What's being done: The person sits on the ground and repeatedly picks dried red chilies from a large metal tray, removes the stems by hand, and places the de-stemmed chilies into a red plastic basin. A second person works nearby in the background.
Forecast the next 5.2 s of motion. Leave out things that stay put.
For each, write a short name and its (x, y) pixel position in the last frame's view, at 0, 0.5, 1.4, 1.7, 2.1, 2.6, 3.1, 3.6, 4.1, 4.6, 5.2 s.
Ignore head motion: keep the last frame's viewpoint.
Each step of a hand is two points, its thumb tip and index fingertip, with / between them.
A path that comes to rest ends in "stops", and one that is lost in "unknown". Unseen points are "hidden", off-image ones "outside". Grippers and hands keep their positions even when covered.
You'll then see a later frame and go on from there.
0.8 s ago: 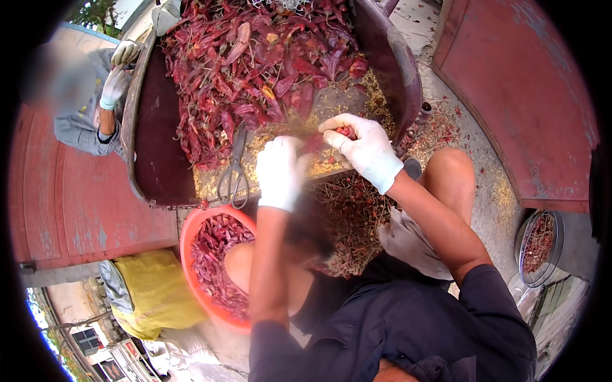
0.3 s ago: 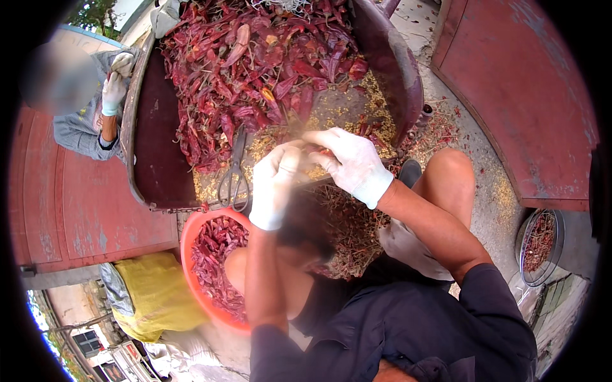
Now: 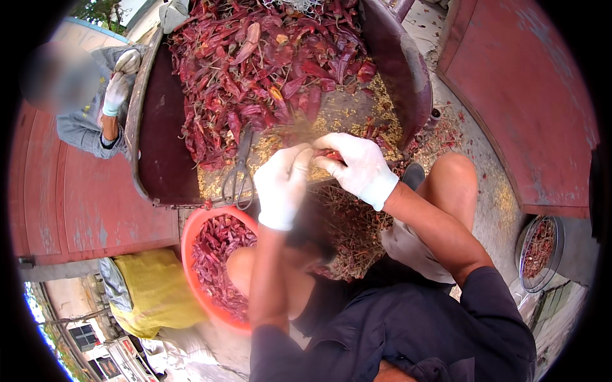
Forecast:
handful of dried red chilies: (332, 156) (343, 152) (348, 152) (345, 148) (347, 140) (327, 152) (329, 158) (332, 166) (328, 158) (339, 136) (340, 141)
dried red chili: hidden hidden hidden hidden (275, 127) (307, 151) (311, 158) (311, 163) (311, 154) hidden hidden
left hand: (310, 153)/(307, 146) (303, 147)/(314, 150) (292, 164)/(285, 158) (274, 128)/(265, 124) (280, 131)/(267, 112) (296, 146)/(300, 141) (297, 145)/(299, 147) (238, 121)/(255, 128) (281, 114)/(276, 112) (320, 159)/(315, 148) (280, 122)/(281, 109)
right hand: (320, 160)/(321, 146) (323, 143)/(320, 146) (335, 129)/(327, 140) (333, 126)/(329, 137) (320, 137)/(318, 141) (312, 165)/(313, 137) (311, 167)/(311, 169) (310, 176)/(311, 177) (308, 163)/(308, 164) (313, 144)/(319, 134) (321, 150)/(326, 142)

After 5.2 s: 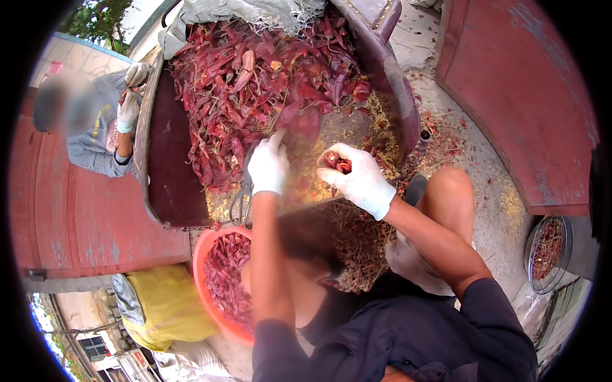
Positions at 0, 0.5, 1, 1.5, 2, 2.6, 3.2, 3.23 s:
handful of dried red chilies: (338, 163) (339, 158) (338, 161) (337, 162) (336, 169) (328, 197) (327, 183) (327, 184)
dried red chili: (284, 139) (281, 147) (314, 160) (311, 169) (310, 172) (314, 193) (311, 195) (310, 197)
left hand: (282, 145)/(282, 132) (286, 151)/(279, 149) (311, 174)/(307, 168) (309, 180)/(306, 167) (304, 174)/(298, 166) (297, 169)/(306, 179) (318, 200)/(309, 184) (319, 201)/(310, 186)
right hand: (319, 173)/(325, 164) (318, 171)/(320, 161) (317, 171)/(314, 160) (323, 169)/(322, 153) (314, 179)/(310, 175) (319, 201)/(324, 195) (314, 203)/(315, 177) (314, 204)/(314, 179)

